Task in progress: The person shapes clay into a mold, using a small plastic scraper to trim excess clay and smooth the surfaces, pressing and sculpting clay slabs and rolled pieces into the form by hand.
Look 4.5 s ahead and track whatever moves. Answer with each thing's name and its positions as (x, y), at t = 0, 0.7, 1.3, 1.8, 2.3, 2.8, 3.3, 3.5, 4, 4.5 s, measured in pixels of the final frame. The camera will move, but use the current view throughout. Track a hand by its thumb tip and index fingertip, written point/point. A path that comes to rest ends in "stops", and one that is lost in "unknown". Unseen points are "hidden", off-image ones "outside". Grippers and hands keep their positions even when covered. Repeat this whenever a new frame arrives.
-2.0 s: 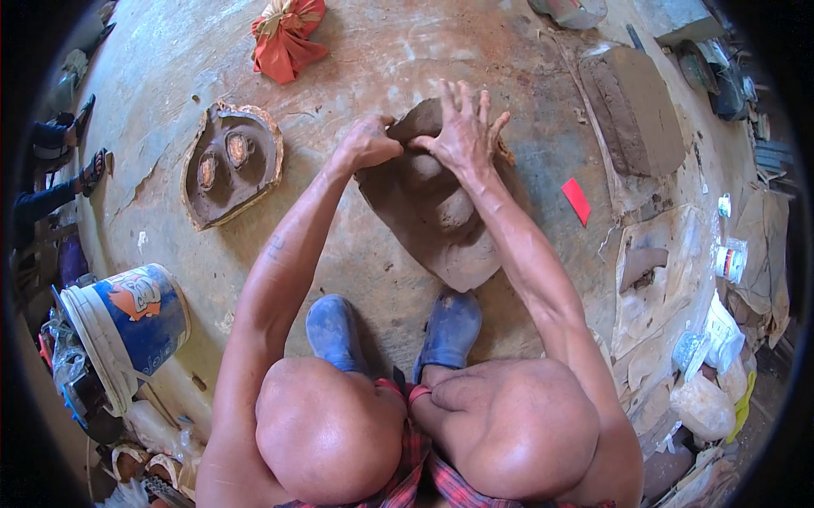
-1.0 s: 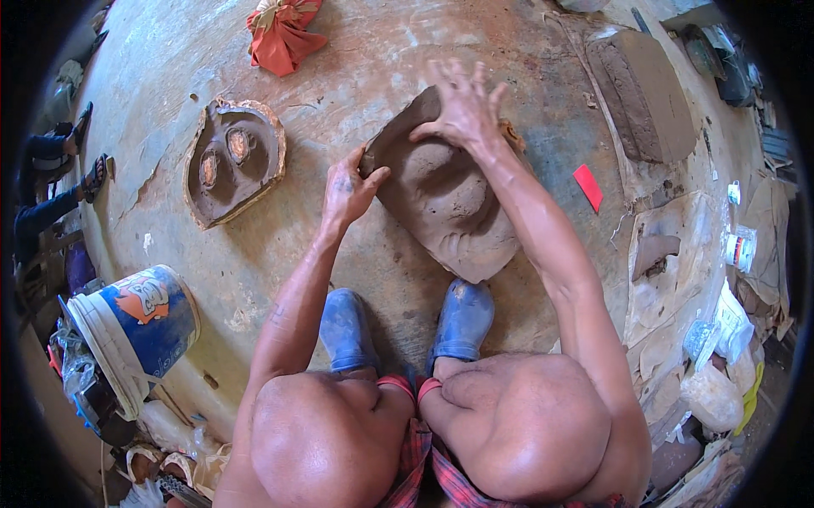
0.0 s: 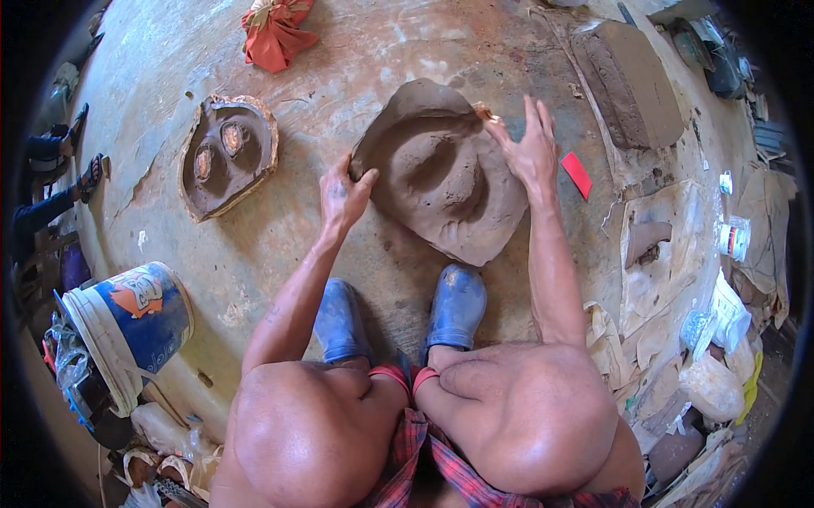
red plastic scraper: (576, 174) (576, 174) (576, 174) (579, 171) (581, 169) (449, 117) (434, 119) (431, 131) (417, 154) (397, 176)
left hand: (378, 172)/(365, 153) (379, 176)/(355, 155) (379, 171)/(360, 171) (380, 172)/(348, 163) (384, 171)/(343, 122) (393, 127)/(383, 94) (407, 128)/(404, 113) (407, 128)/(405, 113) (405, 126)/(406, 111) (396, 120)/(396, 106)
right hand: (487, 125)/(526, 96) (492, 151)/(478, 120) (524, 200)/(493, 181) (544, 166)/(544, 140) (578, 180)/(584, 171) (450, 117)/(455, 111) (435, 121)/(435, 124) (431, 130)/(431, 136) (414, 153)/(423, 157) (408, 178)/(410, 174)

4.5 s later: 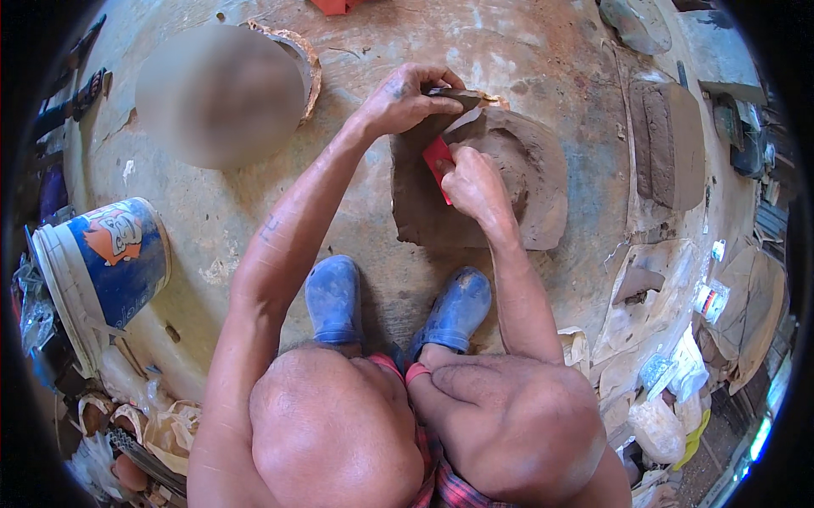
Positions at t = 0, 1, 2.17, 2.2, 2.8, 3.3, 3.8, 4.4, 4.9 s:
clay-lined plaster mold: (481, 177) (481, 177) (442, 168) (464, 182) (484, 177) (481, 178) (477, 179) (483, 183) (482, 186)
red plastic scraper: (439, 165) (440, 253) (614, 277) (622, 290) (541, 142) (523, 136) (491, 142) (476, 154) (465, 178)
wide tapered clay offcut: (426, 127) (362, 118) (645, 286) stops
left hand: (460, 108)/(461, 94) (342, 71)/(342, 41) (388, 182)/(391, 180) (397, 194)/(400, 193) (412, 233)/(410, 246) (428, 199)/(424, 192) (428, 192)/(419, 182) (430, 189)/(426, 180) (427, 184)/(425, 180)
right hand: (450, 170)/(450, 165) (462, 246)/(452, 239) (621, 292)/(616, 295) (624, 289)/(617, 290) (539, 130)/(526, 140) (518, 127)/(514, 137) (489, 133)/(491, 138) (473, 149)/(479, 153) (464, 173)/(467, 173)

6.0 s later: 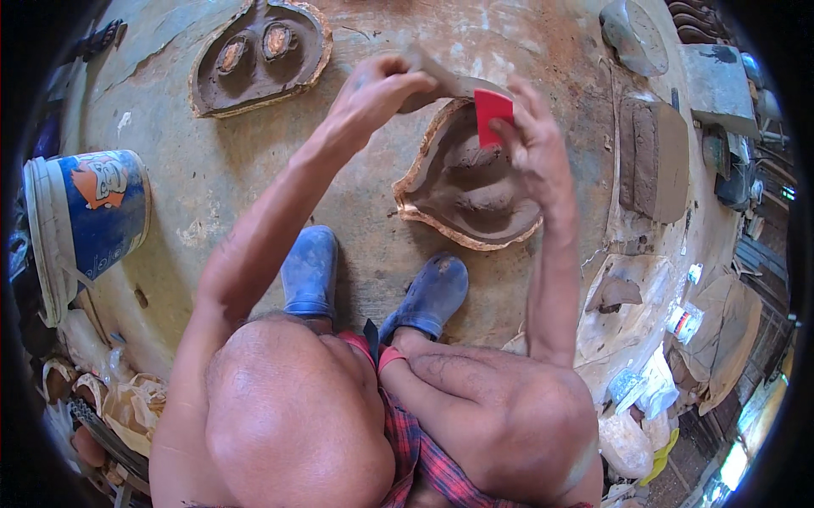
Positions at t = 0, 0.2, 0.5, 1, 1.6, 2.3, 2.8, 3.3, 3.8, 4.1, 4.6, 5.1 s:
clay-lined plaster mold: (473, 175) (473, 175) (473, 175) (463, 164) (493, 139) (460, 139) (462, 137) (457, 133) (467, 137) stops
red plastic scraper: (493, 118) (477, 92) (651, 169) (604, 291) (559, 199) (436, 119) (391, 124) (455, 219) (564, 214) (533, 168) (505, 142) (497, 150)
long curved clay offcut: (452, 83) (504, 59) (623, 135) hidden hidden hidden hidden hidden hidden hidden hidden hidden
thin clay trimming: hidden hidden hidden hidden hidden hidden hidden (364, 199) (364, 199) (370, 181) (459, 147) (458, 117)
left hand: (427, 81)/(418, 84) (518, 66)/(503, 54) (471, 140)/(456, 162) (381, 141)/(397, 155) (419, 146)/(418, 141) (427, 186)/(423, 189) (469, 217)/(472, 213) (461, 220)/(470, 212) (387, 239)/(391, 253) (344, 190)/(338, 191) (453, 172)/(440, 141) (465, 174)/(470, 120)
right hand: (485, 126)/(486, 115) (499, 90)/(496, 75) (652, 165)/(656, 159) (608, 290)/(607, 297) (563, 195)/(561, 190) (458, 137)/(458, 129) (412, 131)/(415, 125) (465, 223)/(471, 219) (555, 212)/(559, 216) (541, 169)/(538, 161) (517, 148)/(511, 139) (509, 152)/(505, 143)

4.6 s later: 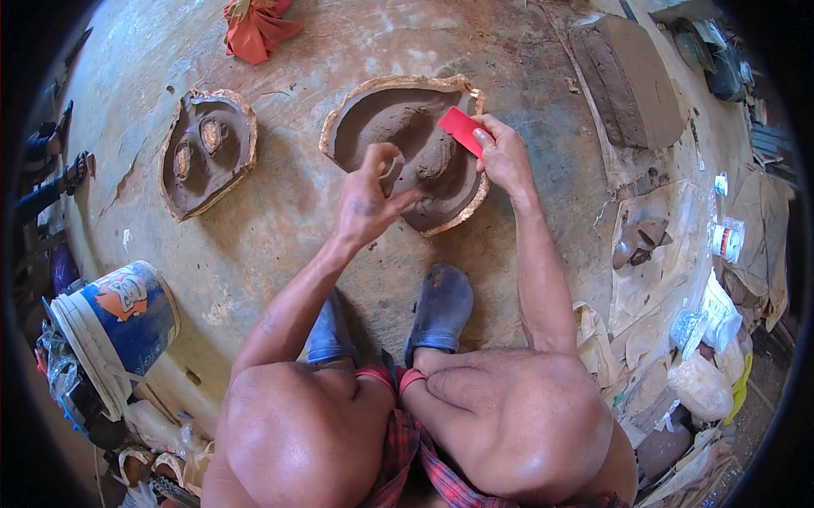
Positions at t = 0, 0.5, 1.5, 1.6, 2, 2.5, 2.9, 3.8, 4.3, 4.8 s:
red plastic scraper: (464, 131) (459, 142) (439, 107) (435, 108) (430, 143) (548, 115) (516, 198) (513, 203) stops
thin clay trimming: (392, 168) (379, 138) (354, 84) (350, 81) (353, 76) (327, 69) hidden hidden hidden hidden
small lump of clay scraps: hidden (439, 155) (364, 118) (368, 117) (384, 105) (339, 75) (426, 200) hidden hidden hidden
left hand: (416, 186)/(391, 160) (431, 181)/(411, 127) (379, 142)/(356, 108) (382, 142)/(362, 105) (393, 141)/(370, 101) (337, 104)/(342, 70) (420, 229)/(432, 208) (385, 246)/(365, 217) (308, 161)/(357, 97) (206, 187)/(283, 88)
right hand: (478, 131)/(471, 124) (471, 139)/(464, 131) (449, 110)/(442, 103) (447, 111)/(441, 104) (428, 129)/(421, 124) (543, 112)/(542, 107) (416, 222)/(407, 179) (434, 192)/(432, 169) (300, 267)/(299, 97) (276, 231)/(293, 98)

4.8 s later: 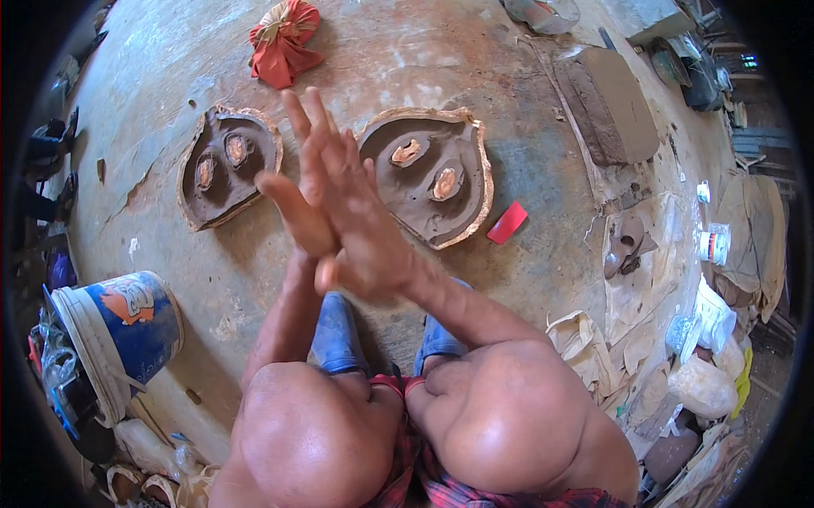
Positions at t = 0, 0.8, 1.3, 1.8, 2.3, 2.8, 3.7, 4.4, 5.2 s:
clay-lined plaster mold: (426, 171) (426, 171) (426, 171) (426, 171) (419, 173) (403, 189) stops
small rolled clay coil: hidden hidden hidden (379, 168) (424, 125) (394, 138) (404, 144) (403, 144) (410, 140)
left hand: (264, 175)/(320, 107) (248, 213)/(318, 116) (293, 181)/(367, 138) (325, 148)/(346, 116) (353, 134)/(355, 132) (389, 104)/(390, 108) (389, 105)/(389, 108) (379, 106)/(379, 109) (368, 110)/(369, 111)
right hand: (323, 221)/(343, 112) (298, 256)/(313, 148) (303, 232)/(345, 128) (378, 191)/(379, 160) (431, 125)/(416, 111) (412, 138)/(392, 139) (435, 143)/(409, 138) (437, 150)/(418, 142) (439, 152)/(425, 140)

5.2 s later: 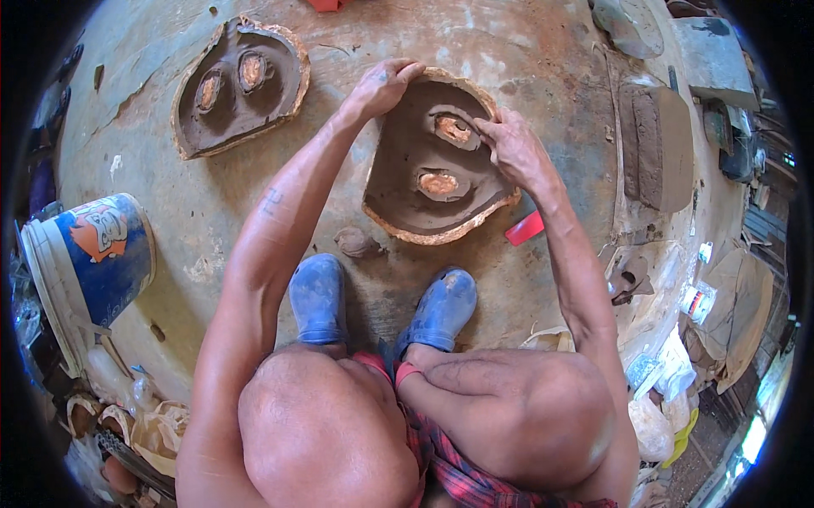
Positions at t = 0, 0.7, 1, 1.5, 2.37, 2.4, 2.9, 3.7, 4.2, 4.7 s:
clay-lined plaster mold: (440, 157) (436, 163) (437, 165) (442, 161) (454, 153) (450, 152) (459, 152) (456, 152) (456, 152) (449, 152)
small rolled clay coil: (458, 113) (449, 117) (445, 118) (433, 121) (434, 129) (430, 128) hidden hidden hidden hidden
left hand: (422, 67)/(420, 68) (386, 87)/(388, 87) (369, 105)/(374, 104) (368, 164)/(373, 151) (401, 208)/(407, 195) (399, 210)/(404, 196) (401, 209)/(405, 192) (399, 210)/(406, 198) stops
right hand: (486, 137)/(474, 119) (473, 142)/(468, 127) (467, 143)/(470, 128) (458, 142)/(460, 122) (460, 163)/(458, 149) (459, 164)/(457, 150) (457, 176)/(460, 163) (445, 193)/(452, 180) (446, 191)/(472, 131) (418, 192)/(474, 137)

